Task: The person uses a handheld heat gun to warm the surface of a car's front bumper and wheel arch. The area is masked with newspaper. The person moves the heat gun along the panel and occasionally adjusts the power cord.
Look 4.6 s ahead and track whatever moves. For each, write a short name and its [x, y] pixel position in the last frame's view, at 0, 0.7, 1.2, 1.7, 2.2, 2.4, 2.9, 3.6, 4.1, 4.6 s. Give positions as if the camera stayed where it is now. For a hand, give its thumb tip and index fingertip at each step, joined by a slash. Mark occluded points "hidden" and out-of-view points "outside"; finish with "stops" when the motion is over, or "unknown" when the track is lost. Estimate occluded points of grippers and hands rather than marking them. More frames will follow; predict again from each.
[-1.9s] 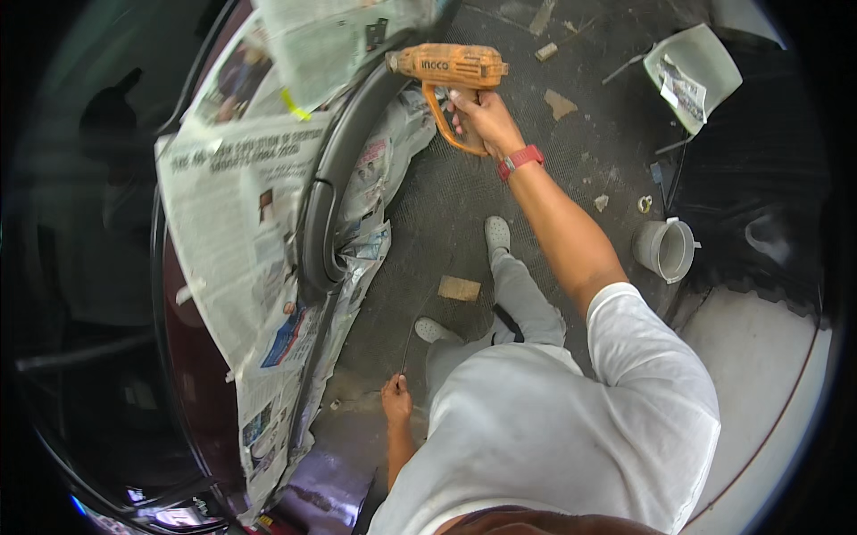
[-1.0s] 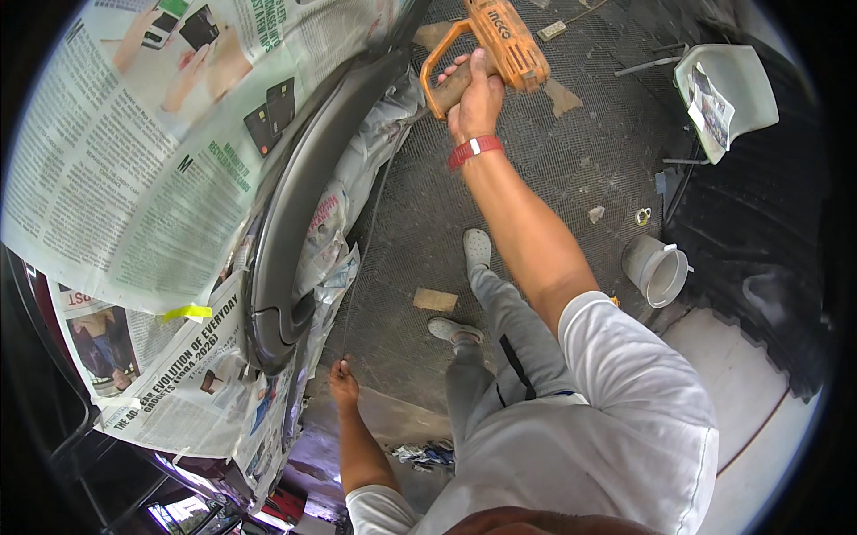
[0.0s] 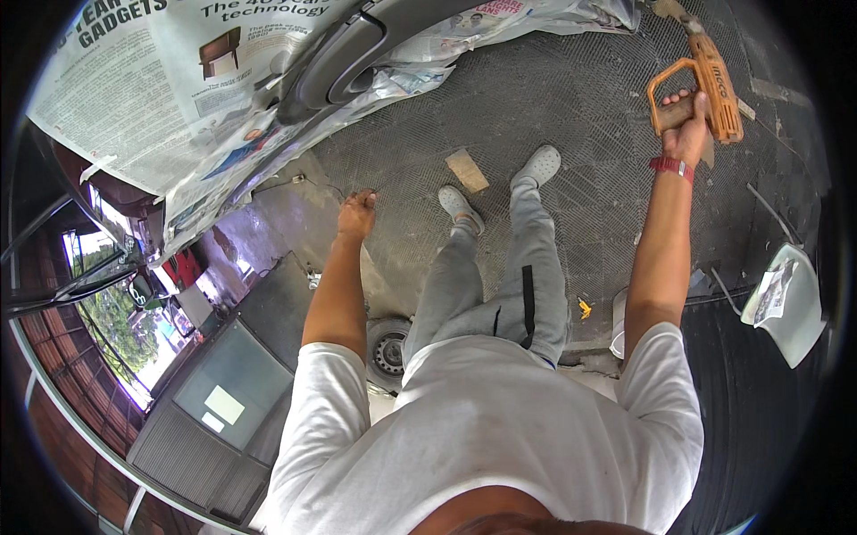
orange heat gun: [712, 87] [726, 100] [715, 100] [693, 80] [688, 90] [694, 71] [713, 60] [732, 91] [715, 88] [691, 112]
black power cord: [351, 181] [388, 181] [399, 179] [416, 158] [426, 175] [450, 141] [480, 84] [481, 87] [488, 99] [526, 87]
left hand: [371, 199]/[369, 193] [373, 197]/[371, 193] [385, 198]/[379, 190] [397, 186]/[390, 175] [416, 187]/[409, 188] [440, 153]/[434, 152] [465, 97]/[460, 92] [457, 117]/[454, 111] [458, 130]/[453, 124] [456, 135]/[451, 129]
right hand: [696, 91]/[688, 87] [707, 89]/[700, 87] [703, 108]/[691, 102] [679, 67]/[672, 67] [669, 94]/[668, 93] [675, 70]/[678, 69] [702, 44]/[698, 42] [714, 79]/[711, 73] [702, 78]/[695, 72] [685, 106]/[674, 96]

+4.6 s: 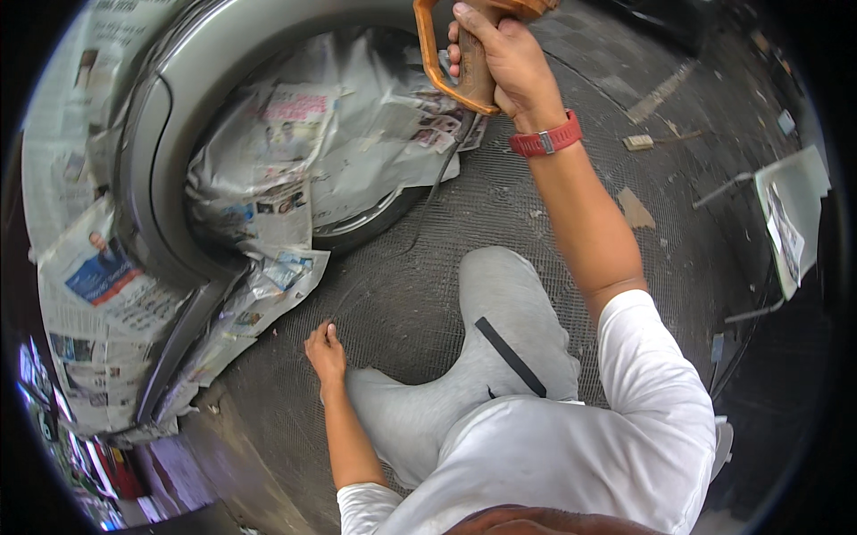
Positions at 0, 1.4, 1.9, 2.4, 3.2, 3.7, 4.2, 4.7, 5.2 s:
orange heat gun: [477, 19] [281, 175] [474, 107] [233, 161] [548, 49] [531, 104] [432, 110] [279, 201] [282, 268]
black power cord: [402, 249] [386, 279] [381, 266] [386, 279] [376, 270] [371, 298] [355, 301] [339, 320] [328, 330]
left hand: [330, 327]/[327, 323] [330, 349]/[324, 345] [329, 350]/[323, 346] [324, 347]/[320, 345] [321, 345]/[316, 342] [324, 348]/[317, 346] [319, 354]/[309, 352] [341, 357]/[324, 349] [339, 359]/[320, 352]
right hand: [454, 9]/[451, 27] [287, 226]/[288, 205] [428, 121]/[434, 118] [261, 216]/[258, 190] [535, 62]/[525, 69] [514, 118]/[511, 122] [408, 140]/[415, 132] [307, 224]/[291, 198] [303, 260]/[288, 249]

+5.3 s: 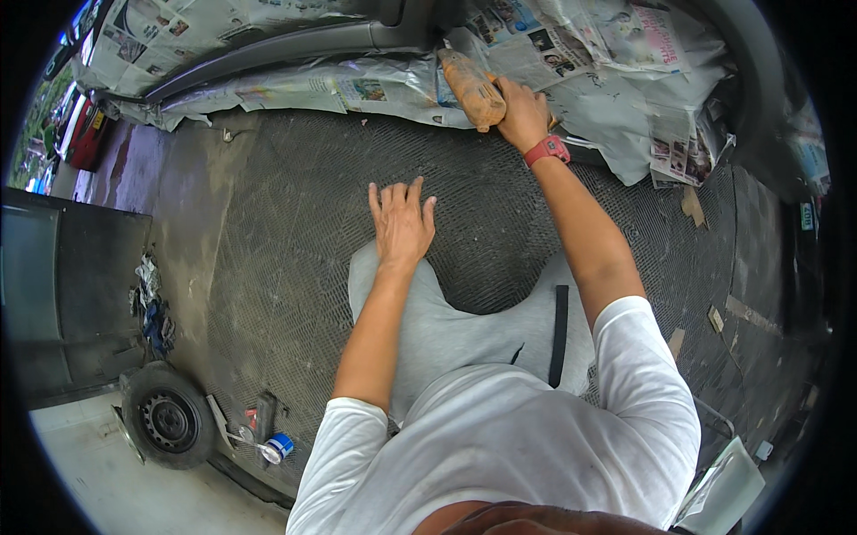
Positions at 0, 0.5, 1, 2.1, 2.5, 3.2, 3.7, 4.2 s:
orange heat gun: [471, 88] [398, 91] [362, 78] hidden hidden [768, 240] [792, 254] [768, 249]
black power cord: [453, 171] [415, 186] [390, 160] [528, 170] [559, 184] [592, 178] [613, 143] [581, 173]
left hand: [432, 200]/[418, 179] [400, 192]/[370, 171] [399, 186]/[372, 166] [424, 172]/[421, 158] [438, 178]/[439, 163] [464, 176]/[465, 165] [482, 138]/[483, 126] [471, 156]/[474, 146]
right hand: [497, 106]/[497, 87] [413, 118]/[424, 96] [388, 101]/[397, 74] unknown

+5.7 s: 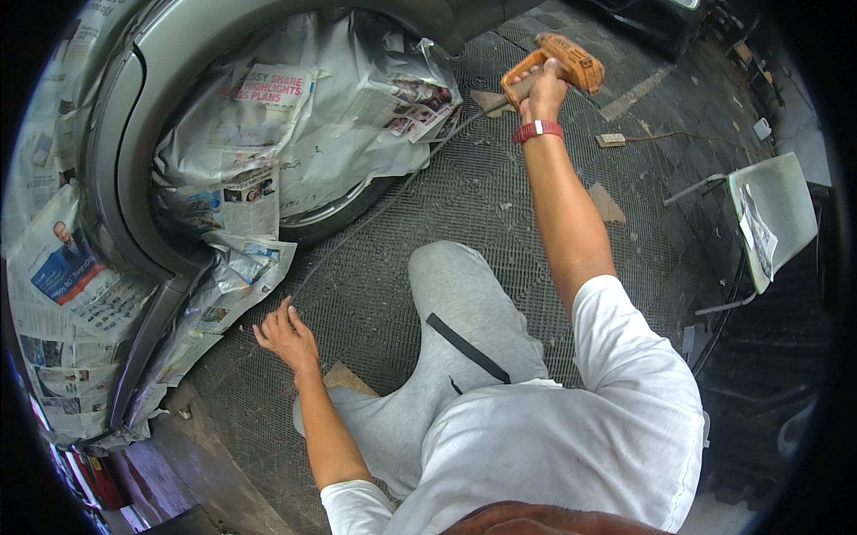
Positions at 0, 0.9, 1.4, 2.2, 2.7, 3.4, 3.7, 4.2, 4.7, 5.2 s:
orange heat gun: [568, 63] [521, 97] [443, 79] [230, 289] [197, 347] [128, 405] [123, 418] [120, 433] [135, 446] [160, 409]
black power cord: [364, 225] [374, 262] [355, 275] [321, 417] outside [141, 529] [132, 528] [141, 518] [152, 503] [164, 512]
left hand: [291, 310]/[287, 300] [288, 327]/[285, 318] [281, 337]/[276, 331] [317, 461]/[322, 464] outside outside outside outside [156, 524]/[155, 521] [168, 525]/[167, 520]
right hand: [553, 58]/[539, 63] [516, 98]/[502, 105] [435, 108]/[425, 111] [253, 303]/[243, 288] [200, 371]/[209, 356] [136, 424]/[137, 412] [130, 433]/[131, 424] [125, 445]/[125, 436] [139, 448]/[132, 437] [160, 416]/[159, 406]

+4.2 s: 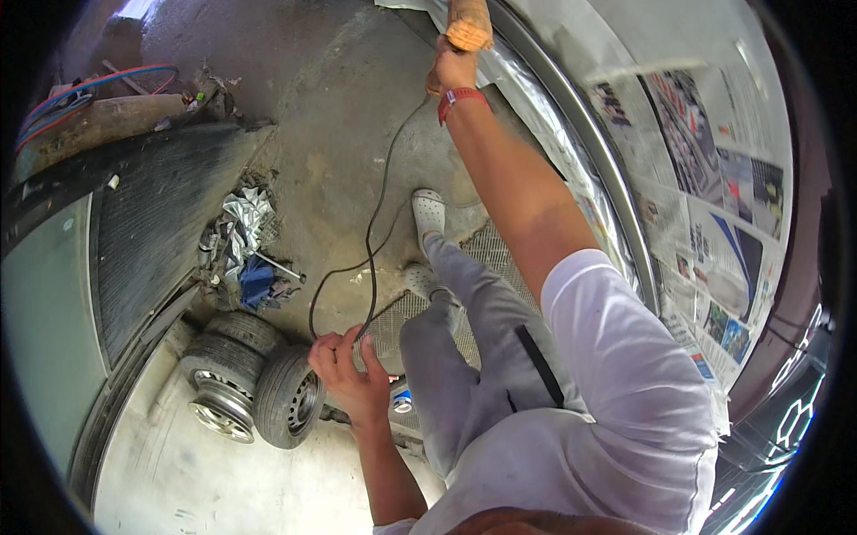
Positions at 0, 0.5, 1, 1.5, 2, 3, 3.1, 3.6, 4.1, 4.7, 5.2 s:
orange heat gun: [467, 24] [416, 36] [566, 212] [611, 309] [641, 344] [515, 80] [484, 44] outside hidden hidden hidden
black power cord: [370, 261] [388, 210] [454, 304] [505, 347] [494, 317] outside outside hidden hidden hidden hidden
white extension socket: [494, 147] [494, 147] [494, 147] [494, 147] [494, 147] [337, 82] [298, 60] outside outside outside outside
left hand: [366, 338]/[357, 329] [389, 293]/[380, 274] [430, 322]/[430, 305] [468, 347]/[465, 337] [454, 319]/[436, 315] unknown
right hand: [439, 36]/[454, 32] [421, 53]/[444, 37] [569, 231]/[576, 224] [611, 324]/[616, 319] [633, 348]/[640, 347] [484, 90]/[492, 86] [451, 57]/[460, 53] outside unknown

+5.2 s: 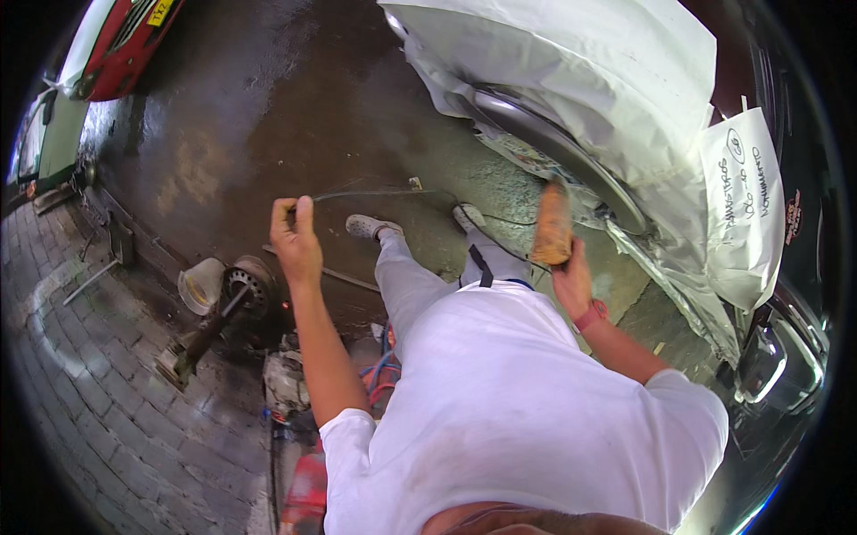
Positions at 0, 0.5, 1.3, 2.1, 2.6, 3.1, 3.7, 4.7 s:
orange heat gun: [552, 225] [508, 209] [317, 35] outside hidden hidden hidden hidden
black power cord: [382, 193] [275, 96] hidden hidden hidden hidden hidden hidden
white extension socket: [415, 185] [397, 176] [243, 40] outside outside outside outside hidden
left hand: [303, 198]/[305, 208] [203, 98]/[207, 111] unknown
right hand: [553, 253]/[566, 234] [477, 210]/[488, 214] [298, 38]/[302, 47] outside unknown

